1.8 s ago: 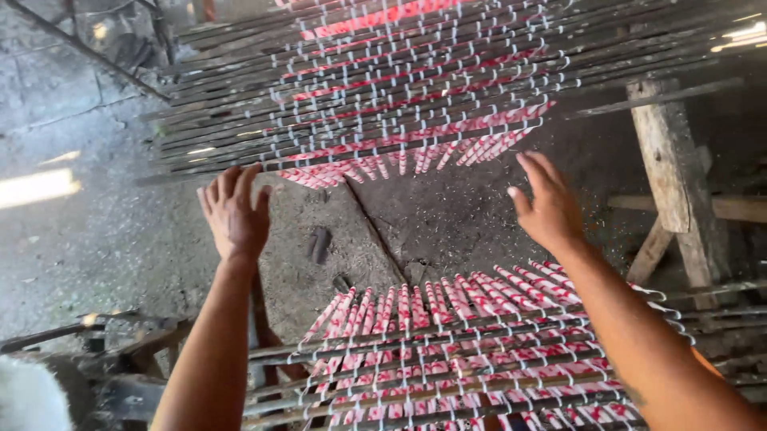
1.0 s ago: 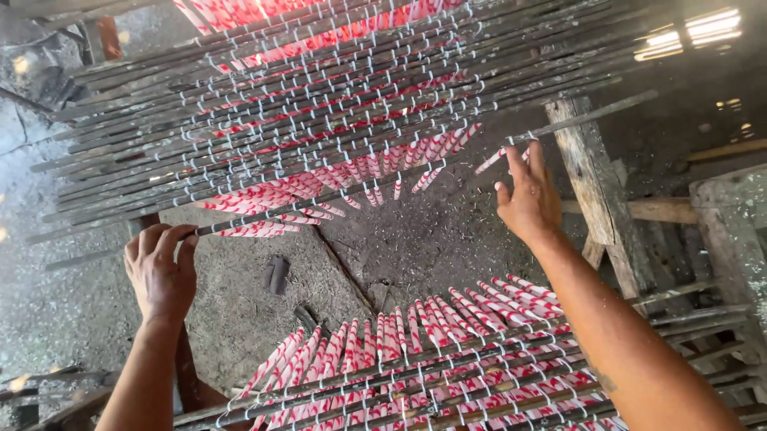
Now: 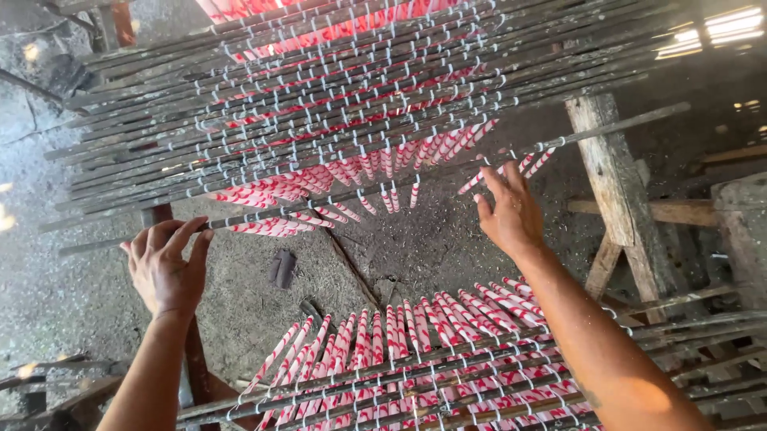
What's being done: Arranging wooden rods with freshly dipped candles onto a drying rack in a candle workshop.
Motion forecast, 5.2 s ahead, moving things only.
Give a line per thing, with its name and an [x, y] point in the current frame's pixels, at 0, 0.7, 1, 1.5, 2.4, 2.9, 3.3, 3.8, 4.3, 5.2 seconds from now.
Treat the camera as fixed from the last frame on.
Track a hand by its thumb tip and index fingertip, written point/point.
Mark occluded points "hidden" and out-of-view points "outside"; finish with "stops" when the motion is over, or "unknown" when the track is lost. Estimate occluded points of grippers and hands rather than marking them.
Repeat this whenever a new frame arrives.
wooden rod with red-and-white candles: [378, 188] [377, 187] [389, 183] [381, 185] [371, 188] [362, 191] [360, 190] [339, 194] [333, 196] [364, 230]
left hand: [212, 234]/[203, 221] [215, 242]/[205, 217] [211, 240]/[202, 215] [205, 240]/[207, 220] [211, 247]/[219, 221] [204, 246]/[208, 223] [205, 245]/[205, 223] [201, 249]/[206, 224] [204, 249]/[205, 222] [178, 245]/[183, 235]
right hand: [479, 198]/[485, 166] [531, 188]/[545, 157] [392, 231]/[386, 196] [429, 215]/[433, 181] [376, 233]/[380, 197] [334, 243]/[333, 202] [318, 259]/[313, 221] [282, 251]/[276, 213] [266, 273]/[253, 241] [421, 223]/[408, 204]

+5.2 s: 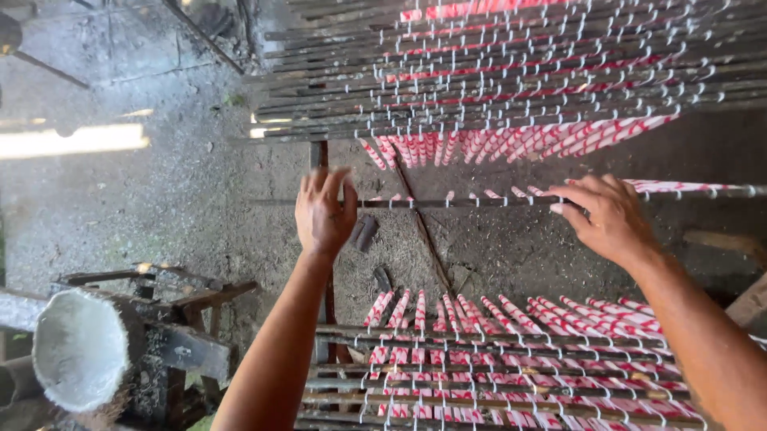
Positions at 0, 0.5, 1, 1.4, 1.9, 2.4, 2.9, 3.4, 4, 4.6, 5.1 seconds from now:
wooden rod with red-and-white candles: [539, 200] [545, 285] [561, 313] stops
wooden rod with red-and-white candles: [521, 125] [514, 138] [525, 188] [520, 187] [533, 186] [528, 182] [539, 183] [536, 182] [553, 182] stops
left hand: [346, 181]/[350, 173] [357, 157]/[352, 155] [361, 200]/[356, 189] [368, 199]/[360, 189] [363, 198]/[358, 186] [363, 196]/[358, 187] [364, 195]/[360, 188] stops
right hand: [564, 211]/[554, 189] [573, 300]/[554, 279] [624, 277]/[615, 250] [667, 208]/[679, 171] [651, 229]/[657, 196] [637, 216]/[649, 185] [608, 218]/[612, 191] [583, 213]/[592, 186] [520, 230]/[515, 201] [532, 222]/[545, 188] [474, 238]/[470, 205]

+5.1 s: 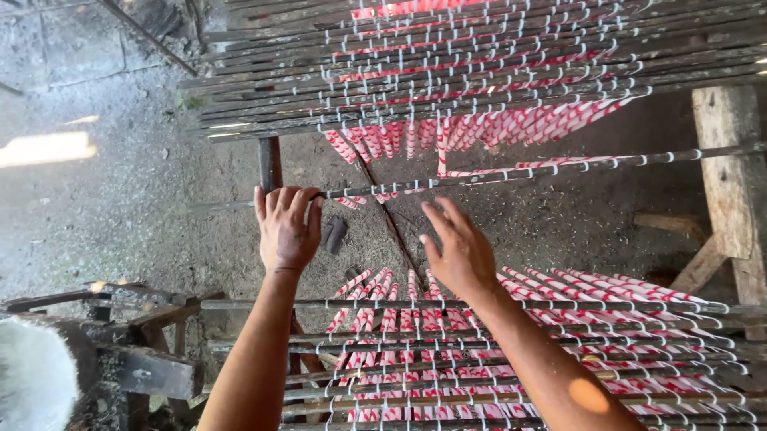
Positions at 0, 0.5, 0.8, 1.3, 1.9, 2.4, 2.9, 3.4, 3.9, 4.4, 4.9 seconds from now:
wooden rod with red-and-white candles: [503, 175] [502, 176] [501, 175] [492, 176] [484, 177] [500, 177] [521, 213] [528, 276] [502, 281] stops
left hand: [322, 200]/[316, 193] [322, 200]/[317, 194] [322, 201]/[317, 192] [322, 212]/[331, 190] [318, 206]/[314, 182] [322, 208]/[320, 190] [322, 247]/[323, 225] [316, 291]/[318, 264] [458, 199]/[436, 176] [456, 178]/[453, 176] [455, 179]/[452, 179]
right hand: [427, 239]/[422, 207] [434, 222]/[441, 182] [436, 227]/[448, 189] [377, 233]/[377, 196] [368, 239]/[368, 202] [495, 204]/[496, 187] [570, 249]/[588, 195] [600, 280]/[607, 251] [474, 223]/[484, 198] [470, 222]/[474, 207] [475, 222]/[472, 209]

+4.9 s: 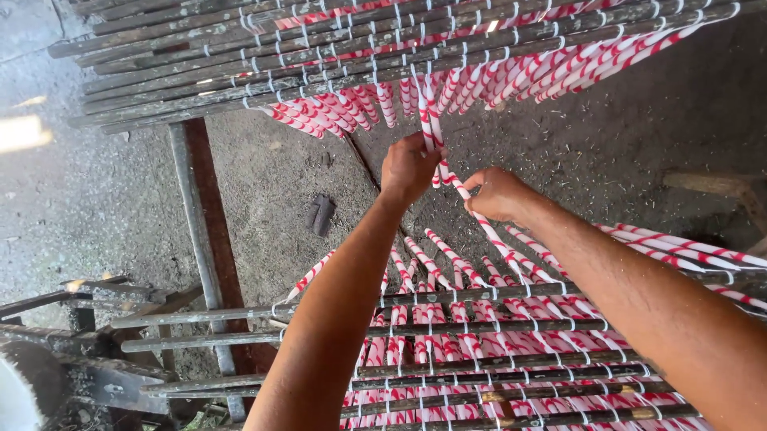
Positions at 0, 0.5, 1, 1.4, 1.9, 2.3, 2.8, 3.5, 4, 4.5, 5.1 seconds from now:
wooden rod with red-and-white candles: [503, 326] [503, 326] [503, 326] [503, 326] [503, 326] [522, 365] [533, 373] stops
wooden rod with red-and-white candles: [503, 292] [503, 292] [503, 292] [503, 292] [503, 292] [521, 348] [515, 363] [536, 364] stops
wooden rod with red-and-white candles: [467, 66] [467, 66] [467, 66] [467, 66] [467, 66] [467, 66] [467, 66] [502, 147] [496, 195] [490, 190] [497, 189]
left hand: [443, 154]/[440, 154] [442, 152]/[441, 152] [435, 150]/[436, 148] [400, 152]/[400, 134] [267, 221]/[265, 190] [296, 311]/[307, 294] [257, 169]/[230, 110] [248, 181]/[245, 176] [257, 232]/[249, 218] [263, 234]/[255, 217] [264, 230]/[253, 213]
right hand: [472, 204]/[469, 187] [469, 206]/[467, 184] [471, 200]/[473, 179] [482, 167]/[480, 147] [616, 194]/[622, 166] [614, 296]/[599, 276] [617, 318]/[603, 289] [648, 238]/[675, 184] [681, 218]/[709, 154] [696, 228]/[725, 175] [641, 242]/[671, 185]

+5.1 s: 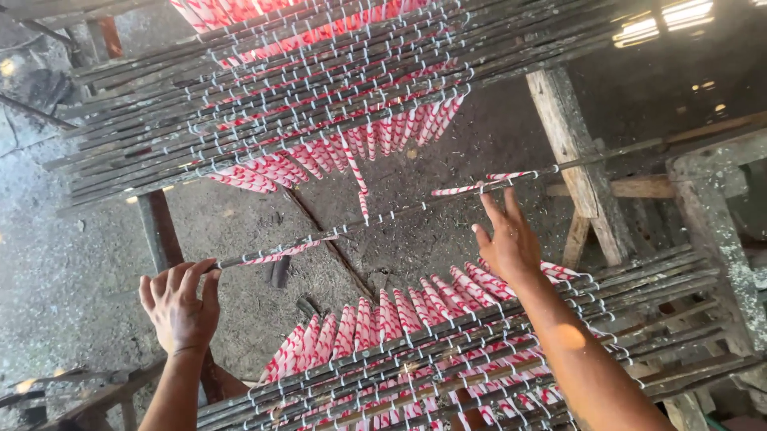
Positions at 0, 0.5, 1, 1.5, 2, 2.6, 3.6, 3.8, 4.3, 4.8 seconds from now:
left hand: [219, 273]/[210, 262] [221, 272]/[213, 261] [222, 272]/[213, 261] [223, 272]/[215, 262] [224, 271]/[214, 262] [224, 271]/[215, 261] [216, 273]/[211, 254] [215, 281]/[218, 258] [236, 287]/[245, 256] [235, 286]/[238, 251]
right hand: [478, 233]/[484, 194] [412, 259]/[400, 223] [438, 244]/[442, 204] [382, 269]/[371, 235] [385, 251]/[384, 206] [340, 278]/[331, 243] [298, 296]/[279, 261] [289, 287]/[278, 245] [286, 304]/[269, 276] [289, 302]/[277, 251]

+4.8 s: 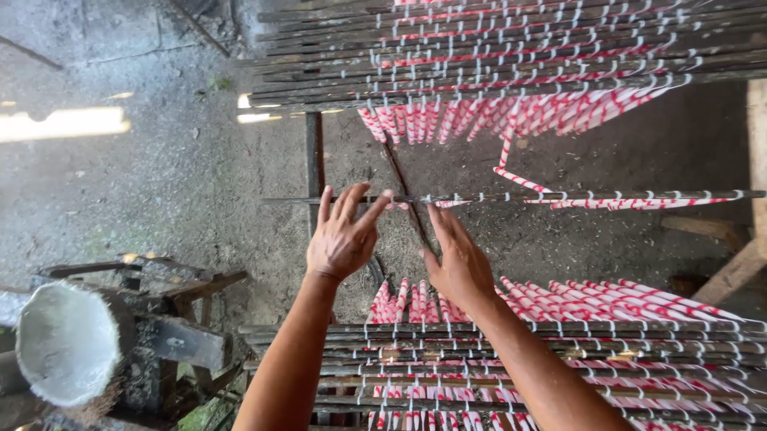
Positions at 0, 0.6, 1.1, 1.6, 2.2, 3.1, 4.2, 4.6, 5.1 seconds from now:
wooden rod with red-and-white candles: [545, 196] [554, 201] [532, 256] [560, 299] [560, 299] [552, 300] [587, 302] stops
wooden rod with red-and-white candles: [518, 96] [518, 96] [518, 96] [518, 96] [518, 96] [518, 96] [543, 187] [538, 179] [530, 184]
left hand: [371, 225]/[391, 192] [361, 226]/[365, 208] [363, 272]/[366, 249] [385, 267]/[377, 248] [512, 221]/[508, 229] [404, 143]/[397, 112] [416, 190]/[410, 182] [360, 192]/[357, 184] [358, 199]/[356, 171]
right hand: [427, 255]/[432, 202] [602, 233]/[614, 191] [602, 287]/[615, 249] [605, 248]/[614, 224] [509, 192]/[509, 179] [546, 310]/[534, 288] [660, 208]/[674, 176] [688, 204]/[700, 180] [633, 222]/[643, 187]

